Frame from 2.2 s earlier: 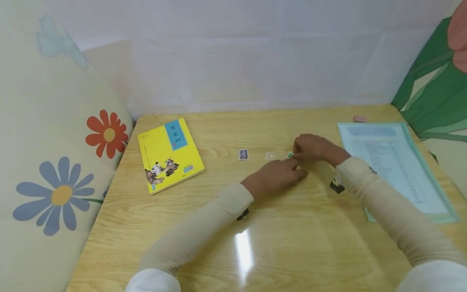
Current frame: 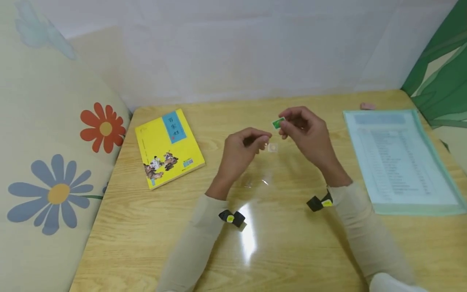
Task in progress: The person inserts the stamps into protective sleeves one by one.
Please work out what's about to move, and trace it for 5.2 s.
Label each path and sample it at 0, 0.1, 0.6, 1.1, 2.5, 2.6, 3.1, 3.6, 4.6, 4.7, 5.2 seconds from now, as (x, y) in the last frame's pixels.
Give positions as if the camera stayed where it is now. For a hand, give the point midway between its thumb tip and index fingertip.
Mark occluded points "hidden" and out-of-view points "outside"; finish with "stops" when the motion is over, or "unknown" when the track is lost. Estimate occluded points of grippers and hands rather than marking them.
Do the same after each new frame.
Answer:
green stamp: (278, 123) (278, 123) (273, 125) (273, 127) (271, 129) (271, 131) (270, 130) (270, 131) (272, 131) (271, 131) (268, 135)
right hand: (266, 121) (265, 122) (263, 125) (262, 126) (261, 128) stops

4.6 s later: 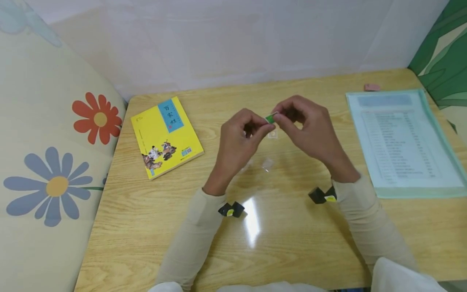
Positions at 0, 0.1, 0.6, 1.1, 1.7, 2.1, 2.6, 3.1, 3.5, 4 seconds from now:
green stamp: (271, 118) (270, 118) (267, 123) (267, 127) (264, 124) (265, 124) (265, 126) (288, 115) (304, 132) hidden
clear plastic sleeve: (267, 122) (266, 122) (265, 124) (265, 127) (264, 124) (265, 124) (265, 126) (286, 117) (304, 133) hidden
left hand: (254, 128) (253, 128) (251, 131) (252, 133) (251, 130) (252, 130) (254, 133) (255, 136) (248, 158) (251, 163)
right hand: (259, 118) (259, 118) (258, 118) (258, 125) (258, 124) (258, 124) (257, 126) (276, 111) (287, 127) (268, 129)

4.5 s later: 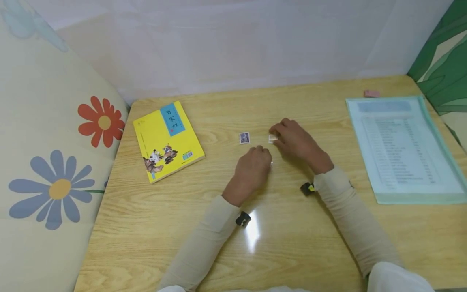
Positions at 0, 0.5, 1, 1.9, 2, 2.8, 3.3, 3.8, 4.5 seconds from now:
pale beige stamp: (272, 139) (274, 138) (275, 136) (273, 119) (273, 118) (274, 113) (271, 117) (269, 120) (270, 122)
clear plastic sleeve: hidden hidden (278, 158) (263, 134) (264, 133) (262, 126) stops
left hand: (249, 162) (258, 164) (263, 153) (252, 132) stops
right hand: (257, 137) (257, 138) (260, 134) (258, 118) (259, 117) (261, 110) (258, 115) (256, 117) (256, 120)

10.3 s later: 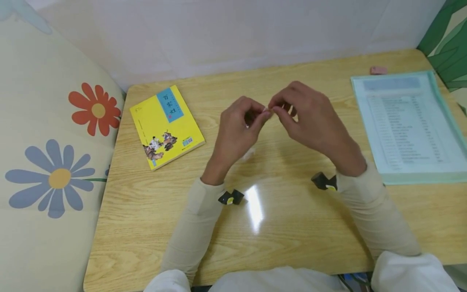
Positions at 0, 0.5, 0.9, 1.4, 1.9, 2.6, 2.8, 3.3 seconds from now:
pale beige stamp: (268, 109) (267, 111) (278, 121) hidden hidden (283, 129) stops
dark purple stamp: hidden hidden (245, 122) (245, 122) (244, 122) (260, 101) (266, 96) (265, 90)
clear plastic sleeve: (267, 109) (267, 111) (278, 122) hidden hidden (283, 129) stops
clear plastic sleeve: (248, 155) (248, 155) (248, 155) (248, 155) (249, 143) (250, 127) (253, 122) (248, 112)
left hand: (252, 115) (254, 117) (231, 147) (230, 158) (225, 153) (240, 125) (239, 123) (235, 116)
right hand: (257, 110) (256, 110) (265, 115) (256, 119) (230, 122) (243, 104) (247, 99) (245, 91)

